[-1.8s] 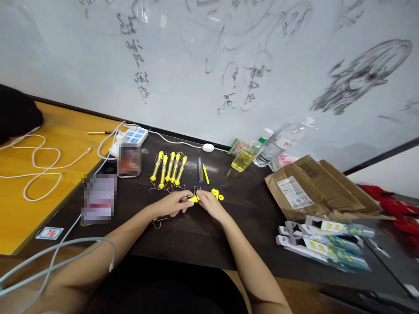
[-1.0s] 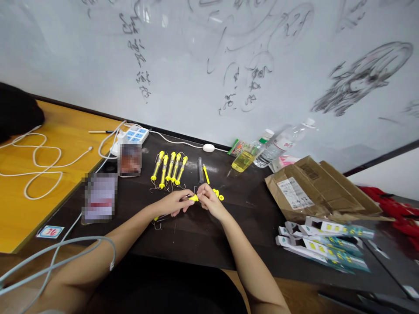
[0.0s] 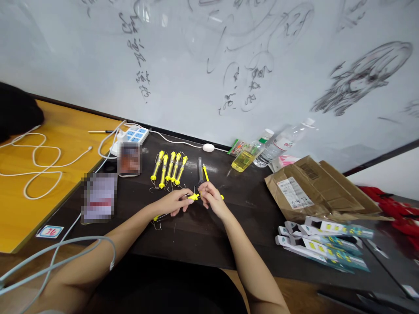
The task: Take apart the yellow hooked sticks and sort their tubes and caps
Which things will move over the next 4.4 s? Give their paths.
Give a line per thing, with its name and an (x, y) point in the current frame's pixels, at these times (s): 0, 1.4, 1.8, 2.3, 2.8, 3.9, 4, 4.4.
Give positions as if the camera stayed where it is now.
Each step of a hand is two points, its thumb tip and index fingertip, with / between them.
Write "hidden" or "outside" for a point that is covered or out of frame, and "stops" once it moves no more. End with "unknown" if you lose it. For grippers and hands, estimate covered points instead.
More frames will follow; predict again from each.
yellow end cap: (194, 197) (193, 194) (193, 193) (192, 193) (193, 199) (198, 197) (199, 196) (195, 186)
clear plastic tube: (172, 211) hidden hidden hidden hidden hidden hidden (180, 199)
yellow rod with flanged end: (156, 218) (156, 218) (156, 217) (157, 216) hidden hidden hidden (164, 215)
metal hook: (196, 188) hidden hidden hidden hidden (196, 205) (197, 206) (199, 195)
left hand: (194, 201)/(195, 200) (193, 198)/(193, 197) (193, 197)/(192, 196) (192, 197)/(191, 194) (194, 206)/(193, 200) (194, 201)/(195, 198) (194, 199)/(196, 198) (191, 191)/(193, 190)
right hand: (201, 192)/(200, 191) (197, 195)/(196, 193) (198, 197)/(196, 198) (203, 191)/(198, 188) (196, 197)/(197, 200) (205, 194)/(198, 193) (207, 194)/(198, 194) (198, 197)/(203, 193)

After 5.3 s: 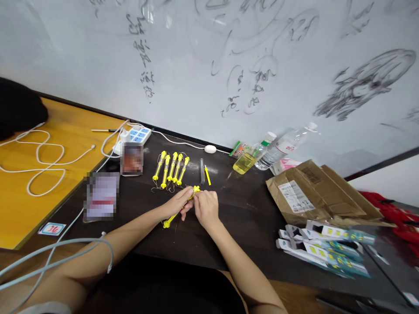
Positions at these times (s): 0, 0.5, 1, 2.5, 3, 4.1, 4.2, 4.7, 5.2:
yellow end cap: (196, 189) (198, 190) (196, 191) (200, 190) (185, 177) (193, 187) (195, 193) stops
clear plastic tube: (179, 210) (180, 209) (179, 206) hidden (173, 197) (175, 204) (175, 206) hidden hidden
yellow rod with flanged end: (168, 222) (167, 222) (165, 219) hidden (162, 213) (161, 215) (159, 215) stops
metal hook: hidden hidden (198, 200) (198, 202) (193, 191) (193, 198) hidden hidden hidden
left hand: (194, 190)/(194, 198) (196, 192)/(194, 199) (195, 193)/(192, 199) (195, 194)/(194, 195) (185, 178)/(186, 184) (192, 188)/(191, 195) (194, 193)/(189, 201) (194, 196)/(190, 203) (196, 196)/(192, 200)
right hand: (195, 196)/(193, 201) (198, 198)/(195, 202) (201, 196)/(203, 198) (195, 191)/(199, 205) (201, 189)/(199, 191) (202, 190)/(198, 186) (200, 193)/(197, 186) (196, 197)/(195, 193) (196, 198)/(194, 194)

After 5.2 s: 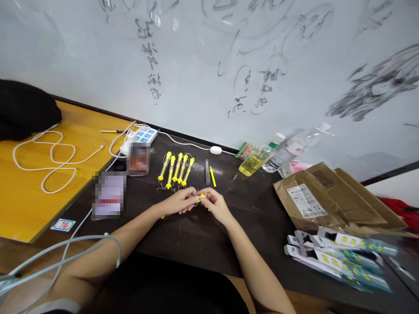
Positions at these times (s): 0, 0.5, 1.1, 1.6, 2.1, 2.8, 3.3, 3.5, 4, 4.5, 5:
yellow end cap: (202, 197) (204, 196) (206, 195) (214, 201) (215, 201) (229, 197) (218, 198) stops
clear plastic tube: hidden hidden (179, 209) (178, 210) (179, 210) (176, 209) (175, 208) (175, 209) (176, 209) (178, 207) (200, 199)
yellow rod with flanged end: (163, 217) (163, 217) (163, 218) (164, 217) (164, 216) (163, 217) (162, 219) (162, 218) (163, 218) (165, 216) (185, 209)
short yellow inner rod: hidden hidden hidden (193, 204) (194, 203) (195, 194) (195, 195) (195, 196) (194, 195) (195, 193) (213, 192)
left hand: (201, 198)/(197, 201) (200, 199)/(203, 198) (199, 199)/(201, 199) (199, 198)/(200, 195) (200, 201)/(201, 201) (198, 196)/(198, 199) (200, 198)/(198, 201) (199, 198)/(198, 200) (195, 195)/(196, 195) (195, 194)/(198, 188) (201, 196)/(204, 195)
right hand: (201, 199)/(199, 195) (206, 196)/(204, 192) (210, 192)/(207, 191) (201, 202)/(198, 197) (203, 201)/(203, 200) (220, 195)/(220, 195) (210, 198)/(208, 197) (214, 196)/(212, 195) (220, 200)/(216, 197) (220, 190)/(218, 188) (212, 190)/(211, 189)

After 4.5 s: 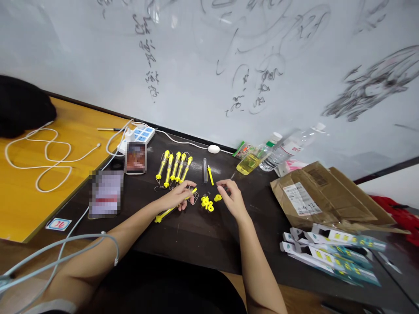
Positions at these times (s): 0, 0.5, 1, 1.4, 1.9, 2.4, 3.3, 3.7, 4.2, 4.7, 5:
clear plastic tube: (176, 206) (198, 198) (214, 185) (224, 184) (223, 184) (232, 180) (199, 170) stops
yellow rod with flanged end: (163, 215) (183, 208) (203, 194) (195, 204) (189, 209) (187, 208) (187, 205) stops
short yellow inner rod: (192, 192) (211, 190) (222, 181) (218, 188) (216, 190) (208, 195) (205, 191) (203, 190) (208, 192) (206, 196) (207, 197)
left hand: (193, 192)/(196, 187) (199, 194)/(202, 193) (201, 197)/(202, 200) (201, 197)/(204, 204) (203, 201)/(204, 204) (201, 200)/(207, 196) (199, 197)/(205, 193) (199, 195)/(204, 190) (199, 199)/(205, 194) (199, 194)/(202, 194) (198, 194)/(199, 194)
right hand: (218, 189)/(215, 186) (210, 188)/(209, 187) (215, 185)/(209, 185) (227, 181)/(221, 182) (228, 181)/(222, 182) (240, 171)/(233, 175) (197, 166)/(200, 159) (207, 167)/(203, 172) (207, 187)/(205, 190) (207, 193)/(206, 195) (203, 197)/(203, 196)

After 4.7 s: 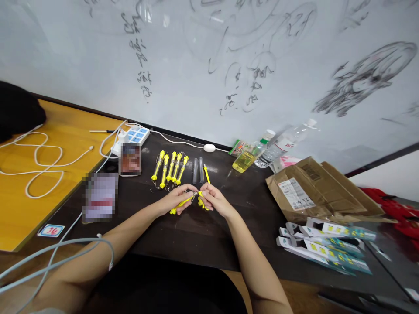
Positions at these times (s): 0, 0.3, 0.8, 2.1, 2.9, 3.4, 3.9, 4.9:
yellow rod with flanged end: (181, 205) (181, 205) (179, 203) hidden hidden (175, 204) (174, 200) (185, 197)
short yellow inner rod: (202, 195) (203, 197) (199, 196) (198, 196) (213, 183) (217, 183) (214, 183) (210, 199)
left hand: (195, 194)/(198, 193) (194, 193)/(195, 193) (195, 195)/(193, 194) (194, 196)/(192, 196) (190, 189)/(187, 188) (191, 187)/(186, 186) (186, 181)/(183, 181) (187, 183)/(187, 179)
right hand: (202, 192)/(203, 195) (199, 197)/(199, 196) (199, 194)/(199, 199) (198, 195)/(199, 202) (215, 184)/(214, 189) (219, 180)/(222, 185) (213, 182)/(216, 186) (183, 202)/(186, 206)

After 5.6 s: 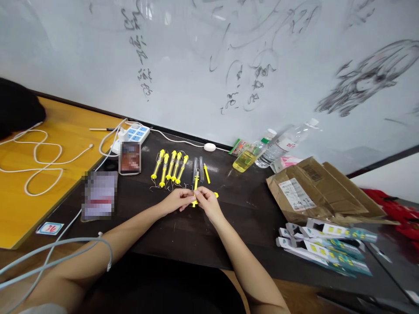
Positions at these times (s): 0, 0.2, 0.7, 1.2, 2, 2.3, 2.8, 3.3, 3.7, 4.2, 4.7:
yellow rod with flanged end: (195, 190) (191, 188) (183, 186) (188, 198) (188, 198) (188, 198) (191, 199) (192, 199) (192, 198) (184, 182) (181, 188)
left hand: (198, 198)/(190, 203) (196, 195)/(192, 198) (193, 187)/(185, 194) (173, 182)/(184, 192) (193, 201)/(190, 199) (194, 202)/(190, 199) (195, 204)/(190, 202) (196, 204)/(190, 202) (198, 206)/(192, 204) (187, 180)/(183, 183) (186, 179)/(184, 183)
right hand: (195, 191)/(194, 197) (195, 192)/(192, 192) (190, 197)/(190, 200) (189, 200)/(192, 207) (195, 196)/(198, 203) (196, 194)/(199, 202) (198, 191)/(199, 199) (199, 191)/(201, 199) (202, 187)/(204, 196) (193, 189)/(196, 196) (187, 189)/(191, 194)

